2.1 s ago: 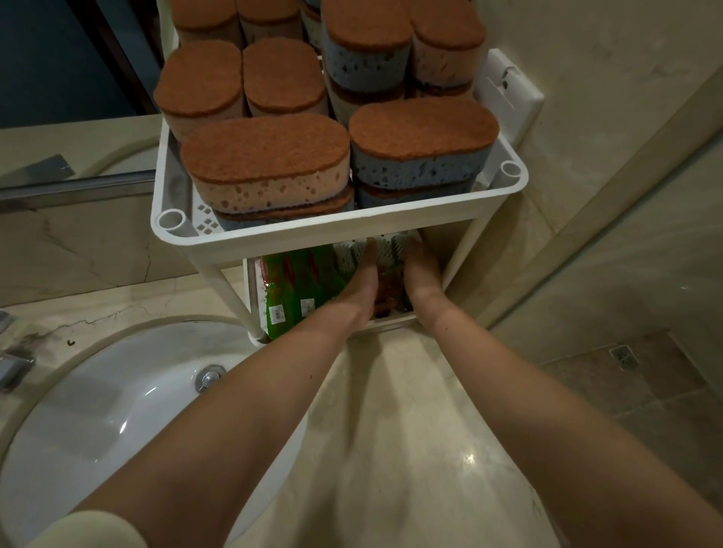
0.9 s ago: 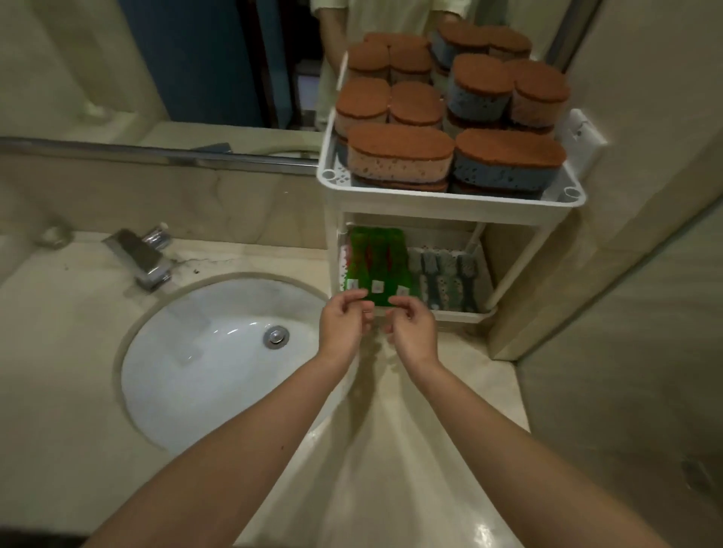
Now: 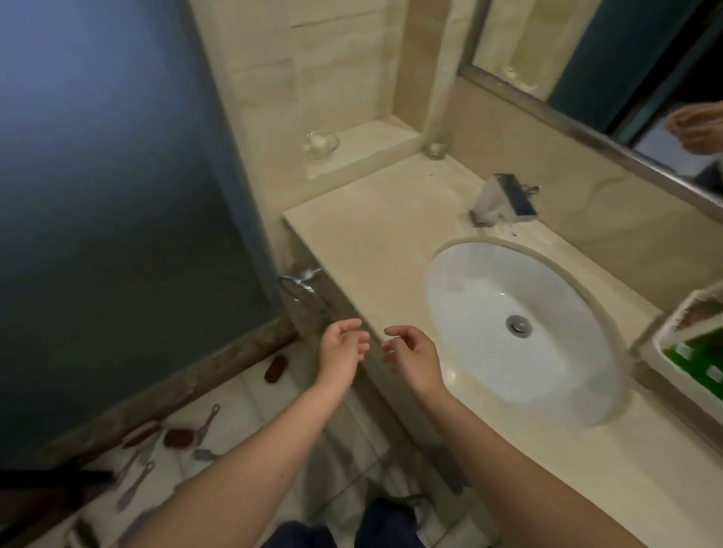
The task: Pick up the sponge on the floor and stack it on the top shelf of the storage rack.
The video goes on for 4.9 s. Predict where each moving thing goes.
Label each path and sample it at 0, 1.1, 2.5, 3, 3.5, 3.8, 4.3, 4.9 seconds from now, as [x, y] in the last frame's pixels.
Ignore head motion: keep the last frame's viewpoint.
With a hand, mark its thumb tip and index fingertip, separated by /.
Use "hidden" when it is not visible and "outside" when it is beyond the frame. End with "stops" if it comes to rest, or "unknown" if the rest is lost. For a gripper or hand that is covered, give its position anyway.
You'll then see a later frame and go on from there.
yellow oval sponge with brown top: [276, 368] [276, 368] [271, 378] [257, 414] [246, 468] [249, 474] [241, 454] [198, 395]
blue oval sponge with brown top and dark base: hidden hidden [284, 482] [284, 482] [284, 482] [286, 475] [270, 443] [233, 380]
left hand: [355, 336]/[359, 324] [218, 397]/[217, 388] [267, 386]/[261, 385] [251, 413]/[244, 417] [241, 464]/[231, 469] [242, 469]/[235, 471] [231, 448]/[225, 452] [181, 384]/[181, 391]
right hand: [395, 344]/[385, 335] [245, 374]/[241, 365] [280, 379]/[271, 366] [261, 423]/[262, 408] [273, 476]/[257, 463] [281, 471]/[266, 459] [263, 446]/[264, 435] [212, 384]/[226, 379]

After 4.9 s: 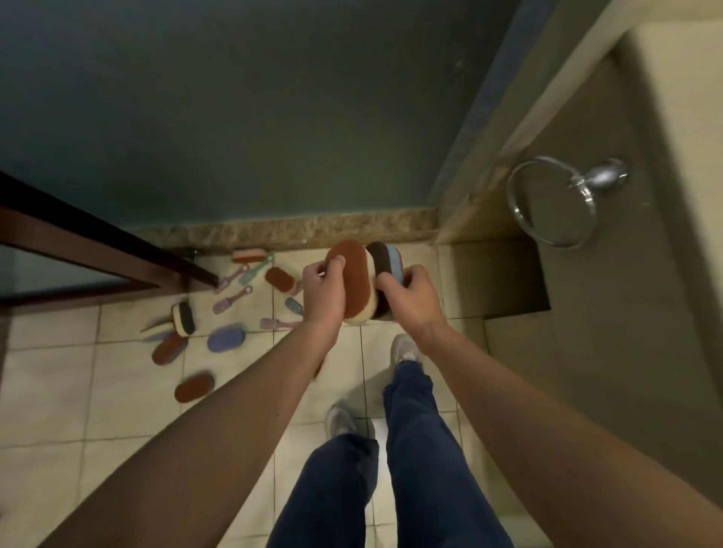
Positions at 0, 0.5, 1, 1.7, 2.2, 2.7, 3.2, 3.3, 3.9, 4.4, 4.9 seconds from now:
yellow oval sponge with brown top: [351, 280] [503, 233] outside hidden hidden hidden hidden hidden hidden hidden hidden
blue oval sponge with brown top and dark base: [385, 275] [540, 247] outside outside hidden hidden hidden hidden hidden hidden hidden
left hand: [336, 255]/[329, 261] [507, 177]/[481, 191] outside unknown
right hand: [378, 277]/[392, 277] [559, 249]/[554, 242] outside unknown

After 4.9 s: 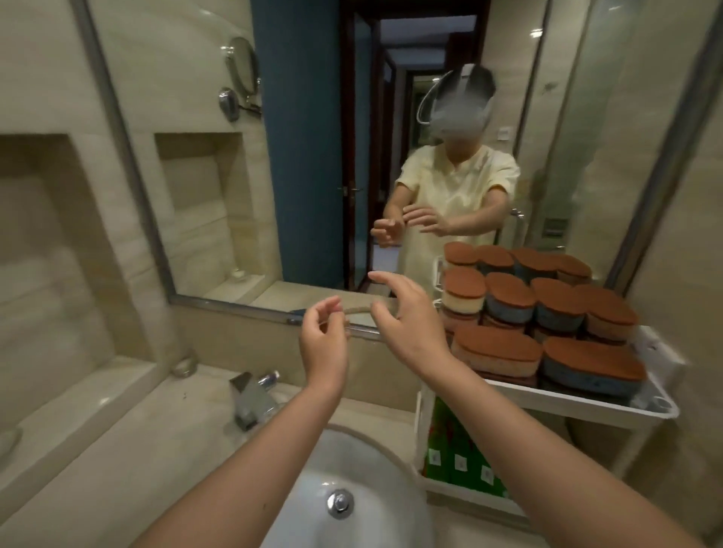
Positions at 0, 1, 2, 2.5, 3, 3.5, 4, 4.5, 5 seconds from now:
right hand: [375, 301]/[367, 273] outside unknown

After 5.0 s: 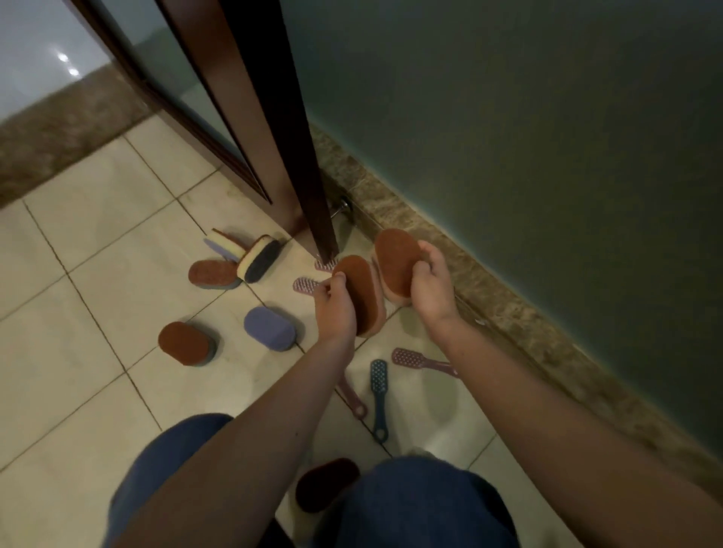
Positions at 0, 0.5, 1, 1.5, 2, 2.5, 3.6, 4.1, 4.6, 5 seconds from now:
pink oval sponge with brown top: [399, 264] [520, 203] hidden hidden hidden hidden hidden hidden hidden hidden
left hand: [338, 273]/[341, 281] [352, 114]/[394, 220] unknown
right hand: [420, 262]/[417, 241] [613, 203]/[585, 154] unknown

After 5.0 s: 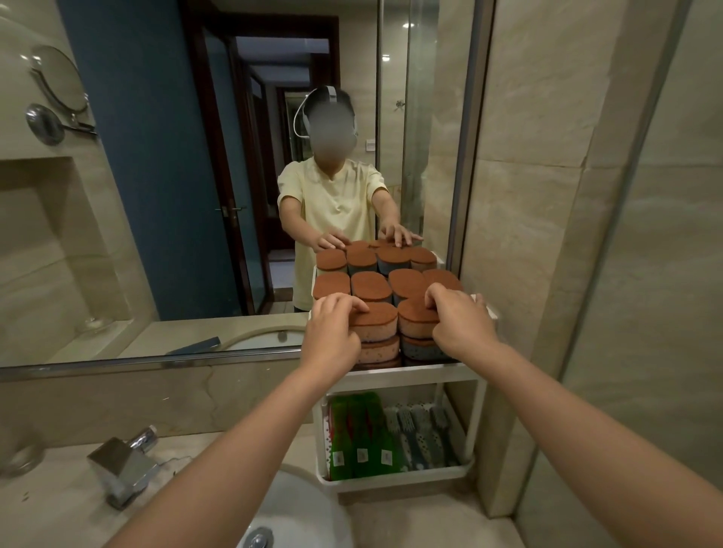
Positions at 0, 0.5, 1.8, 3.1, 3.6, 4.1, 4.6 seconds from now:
pink oval sponge with brown top: [369, 320] [353, 328] stops
pink oval sponge with brown top: [423, 318] [440, 318] stops
left hand: [344, 332]/[367, 309] [305, 330]/[315, 298] unknown
right hand: [452, 325]/[428, 310] [363, 303]/[345, 282] unknown

